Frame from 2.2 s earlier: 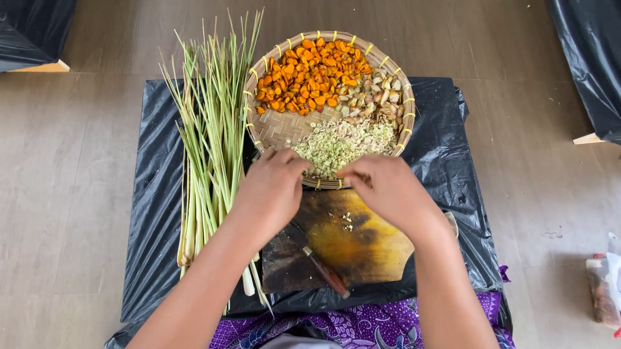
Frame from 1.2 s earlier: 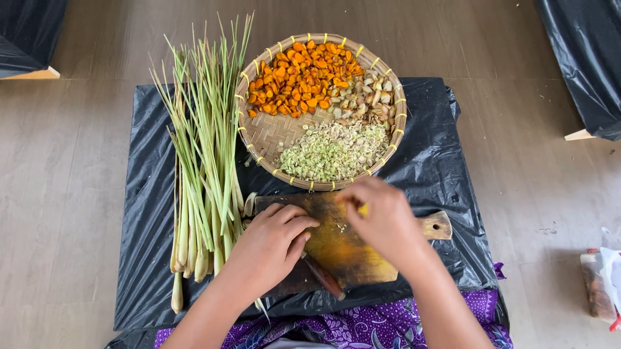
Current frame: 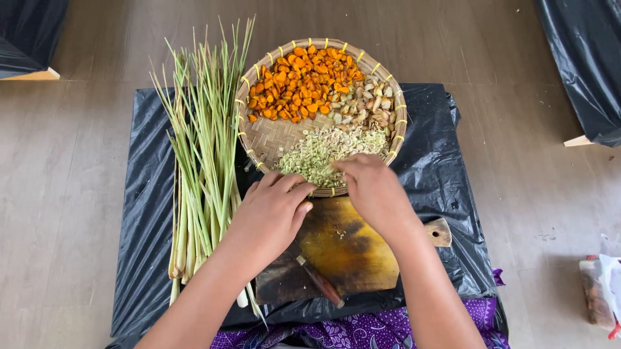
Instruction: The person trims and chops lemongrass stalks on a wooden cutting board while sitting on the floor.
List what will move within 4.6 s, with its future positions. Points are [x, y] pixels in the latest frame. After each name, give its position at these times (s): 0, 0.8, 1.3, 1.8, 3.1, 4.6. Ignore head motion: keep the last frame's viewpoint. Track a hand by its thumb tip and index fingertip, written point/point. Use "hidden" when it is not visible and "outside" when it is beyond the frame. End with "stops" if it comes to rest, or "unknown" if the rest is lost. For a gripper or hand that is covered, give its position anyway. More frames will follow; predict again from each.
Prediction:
knife with wooden handle: [303, 263] [303, 263] [290, 268] [198, 258] [233, 228] [233, 240]
lemongrass stalk: hidden hidden hidden hidden [172, 206] [134, 205]
left hand: [308, 204]/[311, 191] [207, 244]/[215, 230] [167, 268]/[171, 257] [205, 285]/[195, 263] [189, 285]/[184, 269] [185, 328]/[186, 318]
right hand: [347, 176]/[334, 166] [304, 282]/[299, 239] [281, 281]/[288, 248] [187, 261]/[175, 240] [221, 236]/[230, 211] [214, 254]/[210, 220]

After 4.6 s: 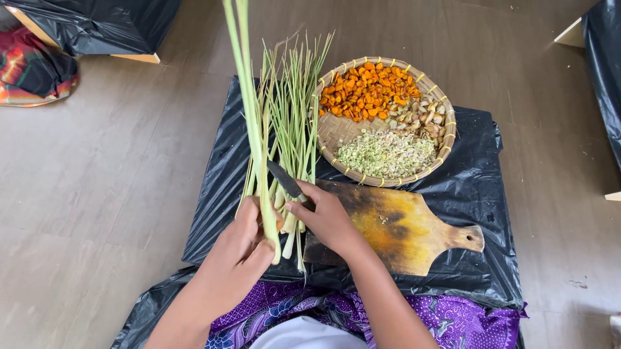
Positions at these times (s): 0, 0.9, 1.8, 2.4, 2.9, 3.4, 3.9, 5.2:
knife with wooden handle: [301, 198] hidden hidden hidden hidden hidden [320, 224] [320, 224]
lemongrass stalk: [255, 141] [296, 137] [280, 136] [246, 151] [260, 134] [248, 160] [217, 120] [293, 133]
brown-tipped lemongrass sheath: hidden hidden hidden hidden hidden [361, 161] [318, 181] hidden
left hand: [268, 242]/[271, 234] [304, 221]/[304, 199] [300, 201]/[303, 199] [284, 184]/[288, 179] [299, 189]/[300, 181] [291, 185]/[297, 179] [230, 138]/[241, 128] [291, 171]/[305, 157]
right hand: [287, 203]/[284, 180] [344, 223]/[338, 198] [304, 214]/[307, 212] [336, 200]/[329, 198] [306, 211]/[313, 206] [354, 202]/[348, 201] [313, 224]/[306, 230] [290, 196]/[294, 197]

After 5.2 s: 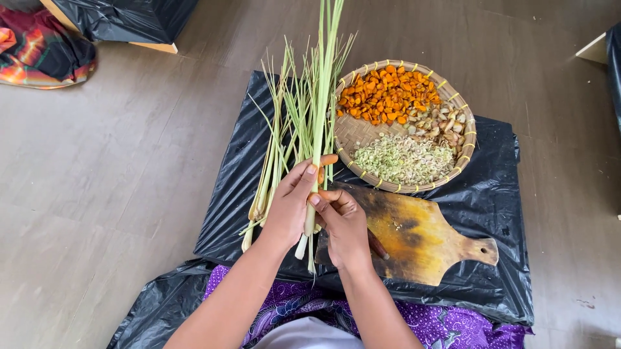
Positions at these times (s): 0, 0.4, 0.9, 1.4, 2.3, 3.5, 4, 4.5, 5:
knife with wooden handle: [371, 239] [371, 239] [371, 239] [371, 239] [365, 215] [344, 195] [427, 280] [425, 256] [409, 247]
lemongrass stalk: [319, 131] [302, 131] [278, 123] [287, 115] [328, 132] [332, 132] [388, 206] [380, 218] [373, 214]
green lemongrass sheath: hidden [365, 110] [308, 149] [312, 152] hidden hidden hidden hidden hidden
left hand: [316, 169]/[330, 156] [309, 161]/[322, 147] [282, 142]/[300, 138] [281, 151]/[297, 143] [311, 173]/[329, 172] [312, 176]/[322, 173] [352, 212]/[367, 208] [331, 220]/[358, 210] [360, 223]/[373, 208]
right hand: [310, 195]/[314, 196] [324, 191]/[323, 190] [312, 208]/[308, 215] [304, 206]/[313, 182] [365, 220]/[363, 193] [341, 198]/[348, 177] [421, 283]/[412, 246] [406, 262]/[407, 228] [397, 258]/[399, 224]

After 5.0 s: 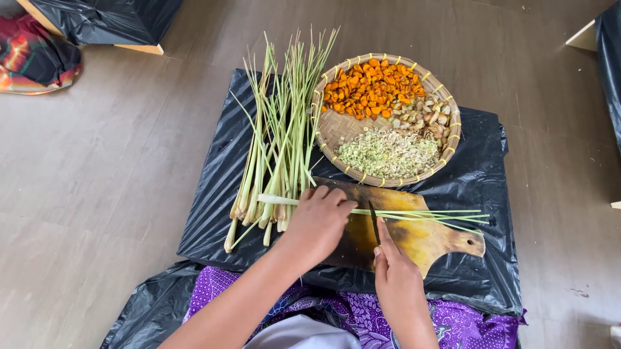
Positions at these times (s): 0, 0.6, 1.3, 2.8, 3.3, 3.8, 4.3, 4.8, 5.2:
knife with wooden handle: [378, 242] [385, 239] [379, 233] [374, 232] [385, 247] [385, 242] [414, 231] [404, 232] [380, 236]
lemongrass stalk: [353, 210] [363, 214] [354, 215] [317, 218] [322, 223] [340, 203] [359, 218] [314, 204] [308, 215]
left hand: [340, 220]/[353, 204] [356, 212]/[359, 212] [363, 213]/[365, 214] [363, 214]/[362, 213] [382, 200]/[378, 200] [318, 147]/[321, 146] [348, 179]/[352, 163] [351, 211]/[357, 205] [344, 215]/[358, 208]
right hand: [377, 254]/[379, 219] [384, 258]/[386, 221] [379, 261]/[381, 223] [373, 260]/[379, 222] [379, 252]/[389, 220] [358, 250]/[365, 223] [387, 239]/[397, 218] [398, 244]/[398, 213] [373, 256]/[376, 222]

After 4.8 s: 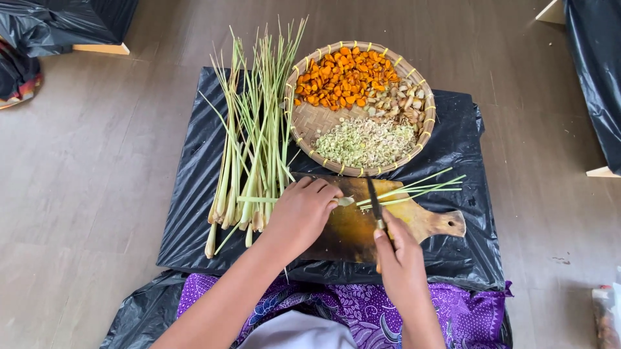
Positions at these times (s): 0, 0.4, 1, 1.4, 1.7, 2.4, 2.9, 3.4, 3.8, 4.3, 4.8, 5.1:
knife with wooden handle: [379, 222] [358, 225] [352, 203] [344, 187] [342, 189] [342, 207] [329, 217] [333, 233] stops
lemongrass stalk: [293, 201] [288, 213] [289, 215] [287, 216] [287, 214] [288, 211] [289, 210] [309, 219] [294, 218] [287, 208] [281, 199] [281, 199]
green lemongrass leaf tops: [409, 191] [409, 191] [409, 191] [409, 191] [409, 191] [409, 191] [409, 191] [409, 191] [409, 191] [415, 196] [415, 187] [331, 175]
small lemongrass root end: hidden hidden hidden hidden hidden hidden [347, 201] [347, 201] [347, 201] [347, 201] [343, 198] [270, 178]
left hand: [331, 204]/[337, 197] [325, 209]/[338, 200] [335, 208]/[340, 199] [336, 206]/[336, 204] [334, 206]/[336, 205] [333, 199]/[335, 191] [323, 185]/[327, 178] [346, 199]/[347, 186] [312, 174]/[322, 156] [336, 194]/[350, 186] [342, 203]/[345, 202] [268, 178]/[278, 171]
right hand: [379, 232]/[378, 202] [356, 247]/[357, 213] [353, 257]/[355, 212] [350, 238]/[351, 197] [352, 240]/[353, 199] [349, 243]/[351, 205] [337, 234]/[338, 204] [357, 198]/[358, 189] [383, 205]/[372, 188] [369, 201]/[368, 200] [373, 207]/[366, 203] [296, 221]/[289, 222]

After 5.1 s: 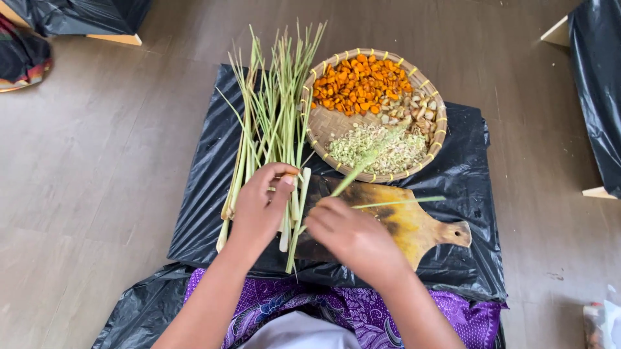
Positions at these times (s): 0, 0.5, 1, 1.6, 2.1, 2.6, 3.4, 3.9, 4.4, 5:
knife with wooden handle: [368, 236] [368, 236] [368, 236] [368, 236] [368, 236] [343, 220] [335, 214] [318, 202] [345, 211] [419, 221]
lemongrass stalk: [300, 202] [300, 202] [300, 202] [300, 202] [300, 202] [300, 199] [299, 195] [293, 201] [335, 211] [374, 219]
green lemongrass leaf tops: [349, 179] [267, 174] [270, 181] hidden hidden hidden hidden hidden hidden hidden
small lemongrass root end: [289, 178] [233, 177] hidden hidden hidden hidden hidden hidden hidden hidden
left hand: [288, 178]/[297, 172] [240, 173]/[246, 158] [248, 173]/[252, 146] [285, 191]/[289, 173] [289, 194]/[280, 166] [301, 188]/[311, 178] [305, 195]/[298, 190] [297, 199]/[300, 191] [329, 218]/[329, 203] [358, 217]/[362, 198]
right hand: [315, 222]/[307, 223] [248, 216]/[254, 220] [269, 240]/[262, 249] [314, 197]/[311, 200] [307, 192]/[301, 192] [339, 235]/[340, 204] [323, 216]/[319, 185] [312, 203]/[320, 175] [344, 209]/[336, 190] [384, 222]/[390, 205]

